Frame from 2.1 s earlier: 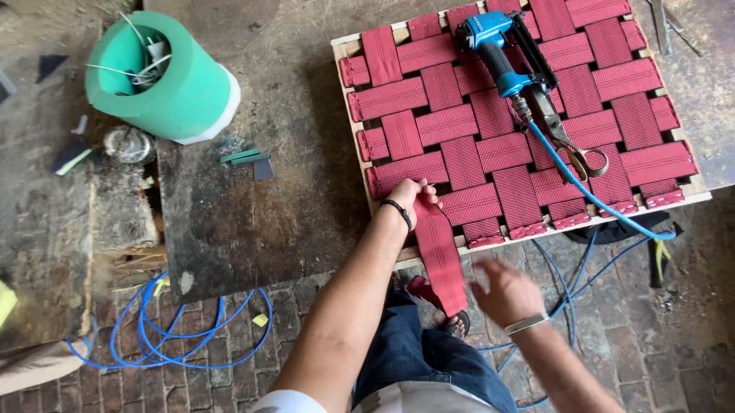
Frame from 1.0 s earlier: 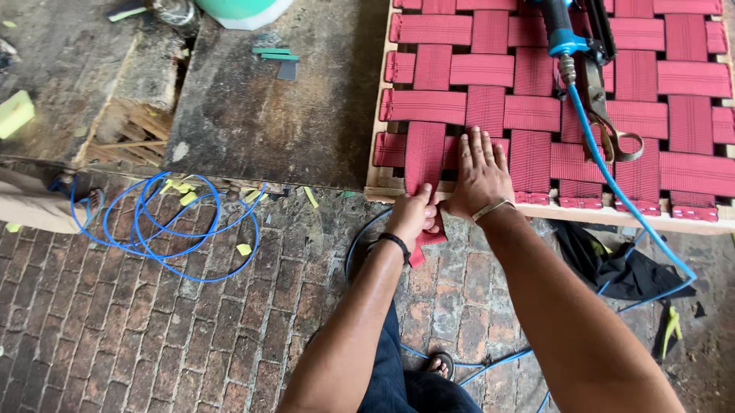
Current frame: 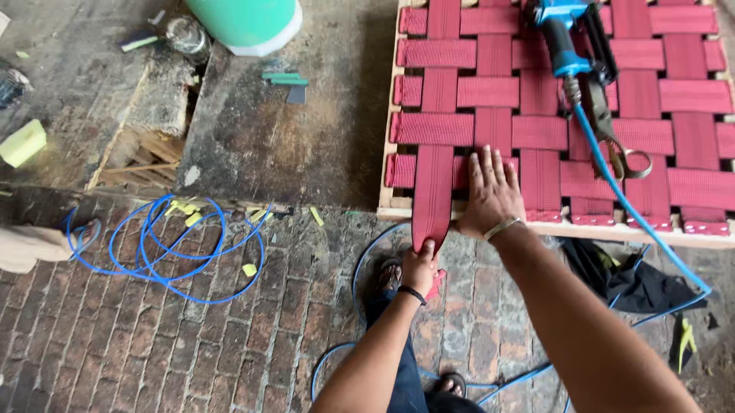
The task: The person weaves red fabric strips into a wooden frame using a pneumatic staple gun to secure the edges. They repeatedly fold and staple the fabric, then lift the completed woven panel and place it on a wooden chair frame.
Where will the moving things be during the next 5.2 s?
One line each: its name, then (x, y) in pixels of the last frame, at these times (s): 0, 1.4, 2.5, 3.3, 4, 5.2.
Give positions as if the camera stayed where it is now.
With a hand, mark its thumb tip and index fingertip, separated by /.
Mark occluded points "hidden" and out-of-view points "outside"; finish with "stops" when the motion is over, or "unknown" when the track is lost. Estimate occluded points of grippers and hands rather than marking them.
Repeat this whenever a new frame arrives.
red webbing strip: (432, 206) (436, 212) (439, 199) (438, 202) (437, 206) (418, 213)
blue pneumatic staple gun: (571, 37) outside (454, 218) (449, 204) (476, 212) (669, 107)
large metal scissors: (611, 135) (611, 135) (611, 135) (611, 135) (611, 135) (566, 129)
left hand: (430, 239)/(435, 255) (439, 246)/(437, 253) (444, 229)/(444, 236) (443, 231)/(438, 244) (445, 227)/(442, 251) (420, 222)/(414, 230)
right hand: (441, 222)/(475, 150) (587, 19)/outside (438, 238)/(444, 237) (434, 223)/(447, 233) (460, 227)/(474, 245) (565, 167)/(567, 169)

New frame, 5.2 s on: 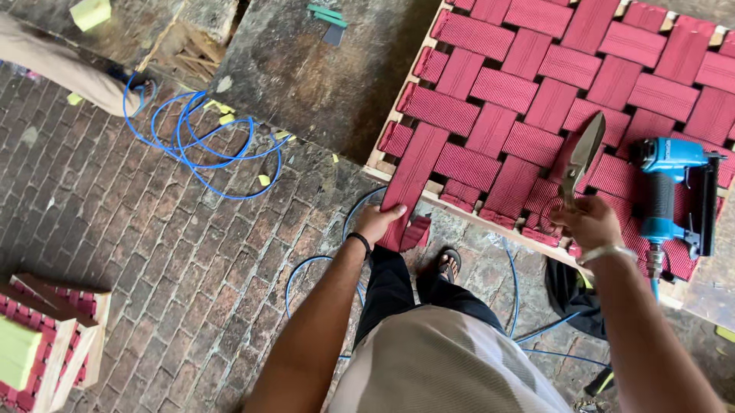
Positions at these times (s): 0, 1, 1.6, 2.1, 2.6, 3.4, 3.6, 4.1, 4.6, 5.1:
red webbing strip: (404, 201) (407, 221) (410, 232) (349, 213) (345, 147) (340, 36) (329, 75) stops
blue pneumatic staple gun: (672, 193) (672, 193) (672, 193) (672, 193) (672, 193) (672, 193) (672, 193) (676, 207) (418, 250) (397, 228)
large metal scissors: (578, 172) (470, 230) (453, 223) (426, 217) (362, 138) (387, 58) stops
left hand: (403, 209)/(400, 212) (409, 217)/(402, 232) (412, 223)/(405, 223) (347, 184)/(343, 189) unknown
right hand: (552, 211)/(559, 211) (489, 260)/(499, 265) (467, 247)/(479, 250) (449, 245)/(467, 247) (360, 155)/(379, 142) (487, 137)/(494, 127) (600, 232)/(647, 227) (631, 241)/(711, 233) (410, 264)/(420, 271) (398, 248)/(403, 258)

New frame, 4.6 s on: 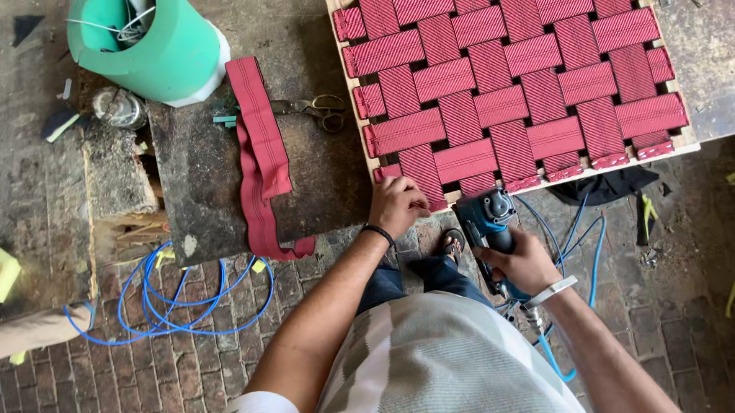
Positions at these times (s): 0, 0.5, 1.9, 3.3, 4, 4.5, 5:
blue pneumatic staple gun: (494, 235) (466, 231) (469, 225) (508, 239) (684, 294) outside outside
left hand: (429, 215)/(423, 208) (424, 212)/(426, 207) (398, 190)/(424, 179) (397, 190)/(420, 180) (548, 212)/(561, 204) (554, 163)/(553, 134) (612, 92)/(594, 51)
right hand: (481, 252)/(491, 251) (462, 247)/(472, 252) (458, 235)/(471, 245) (494, 250)/(491, 233) (689, 314)/(648, 267) outside/(705, 245) outside

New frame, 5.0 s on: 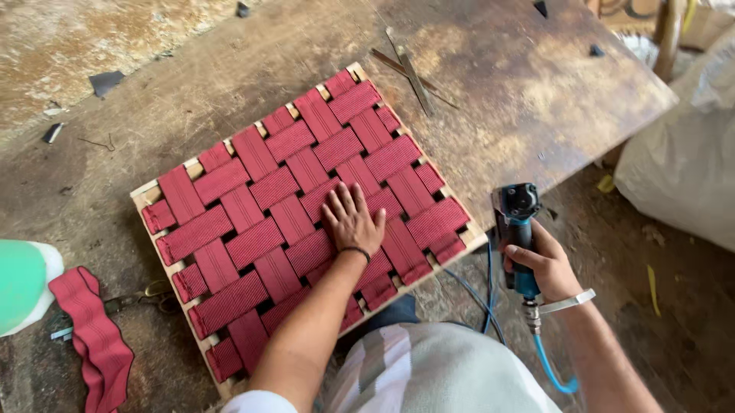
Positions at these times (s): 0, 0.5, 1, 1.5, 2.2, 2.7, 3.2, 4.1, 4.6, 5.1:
blue pneumatic staple gun: (517, 235) (458, 140) (433, 139) stops
left hand: (382, 208)/(353, 182) (367, 217)/(338, 192) (354, 244)/(319, 233) (326, 262)/(281, 244) (288, 251)/(250, 200) (290, 254)/(251, 201) (290, 251)/(252, 201) (302, 274)/(268, 263) (325, 296)/(283, 297) (332, 306)/(288, 315)
right hand: (507, 249)/(511, 228) (462, 168)/(458, 133) (407, 169)/(398, 153) (329, 239)/(287, 196) (299, 238)/(254, 196) (304, 244)/(257, 199) (303, 243)/(259, 198) (303, 257)/(259, 211) (285, 241)/(272, 210) (289, 228)/(278, 207)

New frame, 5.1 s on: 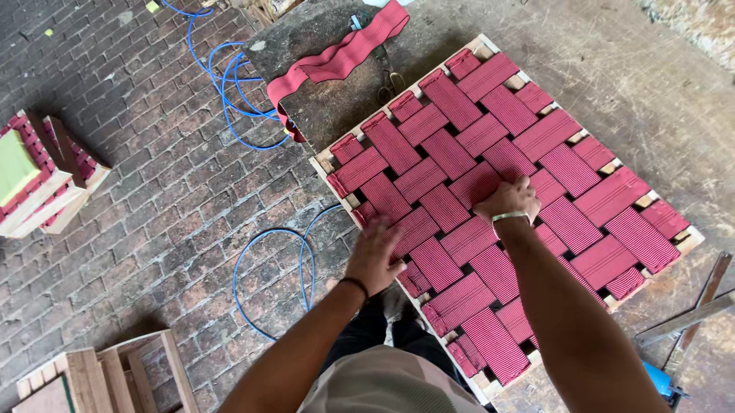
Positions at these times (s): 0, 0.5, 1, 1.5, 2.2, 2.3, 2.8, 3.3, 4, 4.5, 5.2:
wooden panel with woven red webbing: (500, 212) (458, 188) (282, 200) (161, 233) (41, 206) (25, 211) outside outside outside outside outside
left hand: (404, 265)/(393, 224) (355, 258)/(359, 265) (250, 309)/(267, 301) (154, 338)/(179, 330) (76, 305)/(101, 301) (71, 310)/(97, 304) outside/(6, 360) outside outside outside outside
right hand: (480, 210)/(506, 193) (429, 224)/(455, 192) (287, 239)/(297, 212) (187, 265)/(195, 233) (83, 235)/(85, 210) (69, 242)/(69, 218) outside outside outside outside outside

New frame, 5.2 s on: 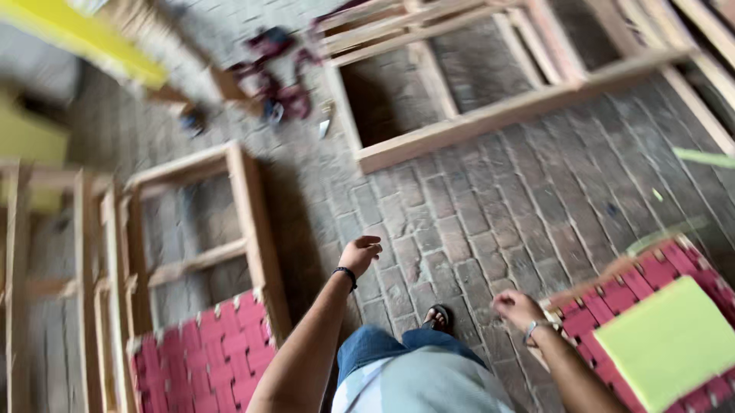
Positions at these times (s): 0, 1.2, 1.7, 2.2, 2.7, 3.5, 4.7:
empty wooden seat frame: (591, 32) (591, 32) (591, 32) (596, 57) (556, 64) (528, 104) (661, 279)
left hand: (375, 249)/(377, 242) (468, 172)/(471, 174) (498, 148)/(497, 148) (484, 125)/(483, 128) (512, 100)/(513, 114) (521, 85)/(528, 99) (700, 285)/(698, 297)
right hand: (490, 300)/(490, 297) (572, 222)/(576, 223) (537, 141)/(546, 143) (545, 130)/(551, 124) (550, 98)/(558, 102) (549, 120)/(572, 131) (582, 224)/(561, 247)

